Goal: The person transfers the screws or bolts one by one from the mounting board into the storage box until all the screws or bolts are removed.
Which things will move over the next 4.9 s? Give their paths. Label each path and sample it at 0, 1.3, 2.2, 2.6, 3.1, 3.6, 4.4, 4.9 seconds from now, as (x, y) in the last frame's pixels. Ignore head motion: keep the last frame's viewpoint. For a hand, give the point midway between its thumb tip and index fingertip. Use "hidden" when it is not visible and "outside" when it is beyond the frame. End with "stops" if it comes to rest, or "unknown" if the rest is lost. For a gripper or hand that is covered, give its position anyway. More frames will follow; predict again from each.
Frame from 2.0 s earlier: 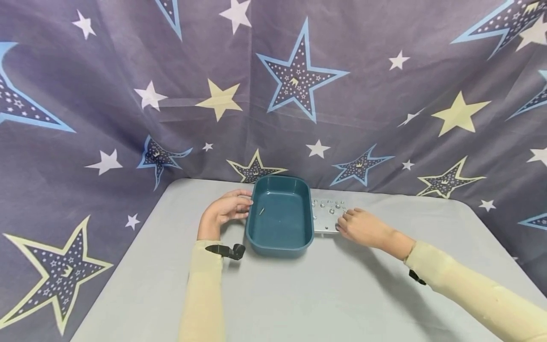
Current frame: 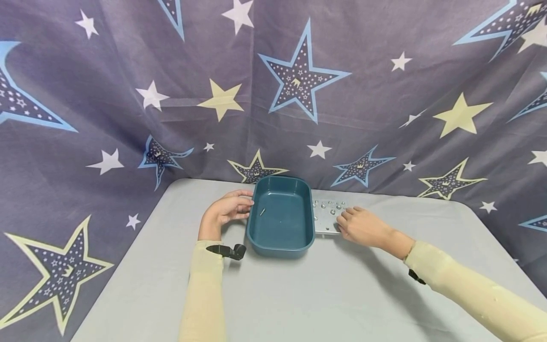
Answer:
small silver bolt: hidden hidden hidden hidden hidden hidden (291, 174) (275, 178)
right hand: (334, 224) (336, 223) (337, 215) (332, 209) (324, 200) (313, 186) (290, 171) (274, 175)

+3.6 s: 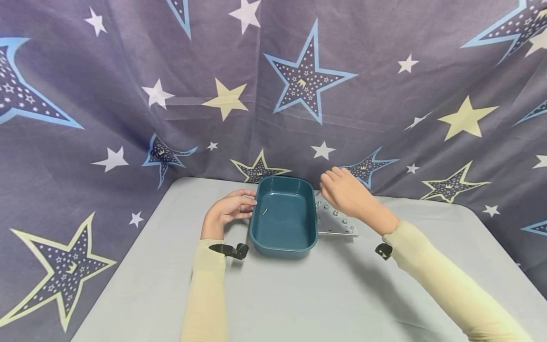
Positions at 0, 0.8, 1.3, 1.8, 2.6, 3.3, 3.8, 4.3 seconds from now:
small silver bolt: hidden (295, 175) (278, 178) (270, 189) (266, 202) (266, 206) stops
right hand: (317, 187) (294, 171) (277, 175) (268, 185) (264, 199) (264, 203) (264, 204) (263, 193)

